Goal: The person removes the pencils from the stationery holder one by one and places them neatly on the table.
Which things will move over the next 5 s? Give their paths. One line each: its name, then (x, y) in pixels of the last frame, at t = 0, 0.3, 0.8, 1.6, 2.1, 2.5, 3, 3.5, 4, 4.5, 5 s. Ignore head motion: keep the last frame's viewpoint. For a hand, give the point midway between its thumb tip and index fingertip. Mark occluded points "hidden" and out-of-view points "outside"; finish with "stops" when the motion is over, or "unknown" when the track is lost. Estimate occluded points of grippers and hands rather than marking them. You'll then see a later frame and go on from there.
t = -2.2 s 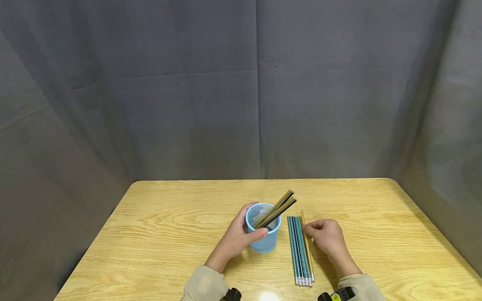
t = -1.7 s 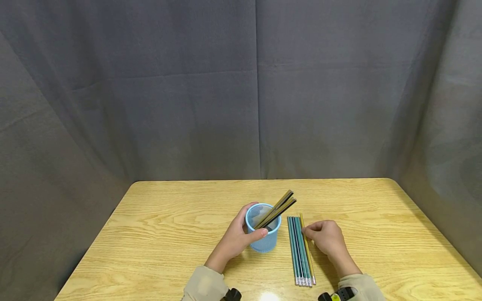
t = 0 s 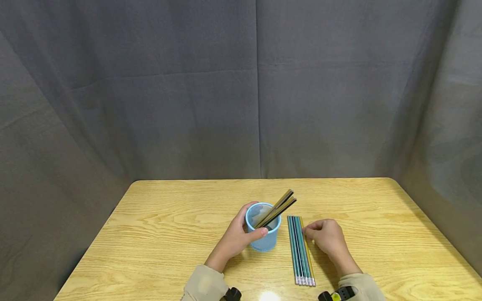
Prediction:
right hand: (302, 227) (302, 224) (302, 219) (301, 209) (297, 205) (294, 204) (292, 205) (288, 206) (284, 209) (282, 211) (281, 214)

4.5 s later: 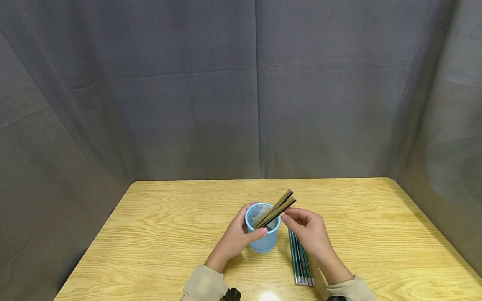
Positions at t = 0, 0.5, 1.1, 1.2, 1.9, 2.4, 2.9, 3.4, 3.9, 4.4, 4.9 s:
black striped pencil: (279, 213) (278, 216) (280, 216) (280, 215) (283, 214) (286, 212) (290, 209) (295, 207) (299, 204) (303, 202) (309, 204)
right hand: (281, 211) (280, 214) (283, 211) (283, 210) (289, 205) (292, 204) (297, 200) (302, 197) (307, 196) (310, 194) (314, 192)

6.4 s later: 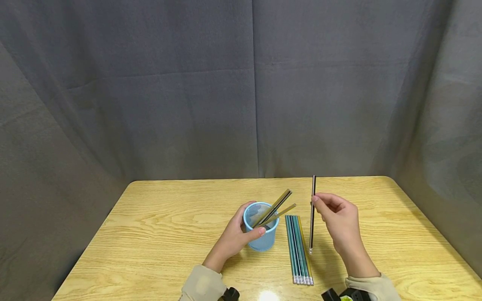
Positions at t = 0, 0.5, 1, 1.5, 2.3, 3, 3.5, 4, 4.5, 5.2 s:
black striped pencil: (313, 215) (313, 219) (313, 223) (313, 227) (313, 233) (312, 238) (312, 241) (310, 244) stops
right hand: (310, 194) (309, 197) (308, 200) (308, 203) (306, 210) (305, 216) (306, 218) (304, 221) (303, 224) (302, 225)

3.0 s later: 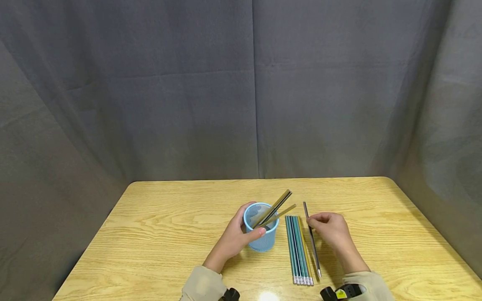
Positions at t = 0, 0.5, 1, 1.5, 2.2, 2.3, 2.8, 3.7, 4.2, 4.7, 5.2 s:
black striped pencil: (312, 238) (312, 241) (310, 245) (309, 246) (309, 247) stops
right hand: (305, 216) (306, 219) (304, 222) (303, 224) (302, 226) (302, 226) (303, 227) (304, 226) (303, 225) (302, 221) (301, 215)

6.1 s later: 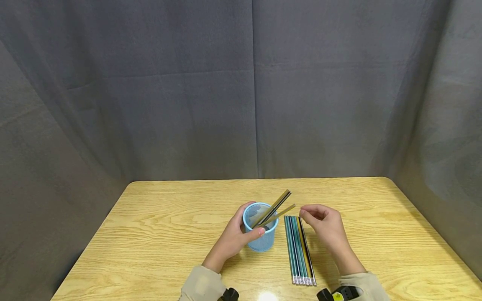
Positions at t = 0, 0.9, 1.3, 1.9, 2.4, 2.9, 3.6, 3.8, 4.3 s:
right hand: (298, 207) (292, 206) (289, 208) (284, 210) (281, 213) (277, 215) (277, 216) (278, 214) (282, 211)

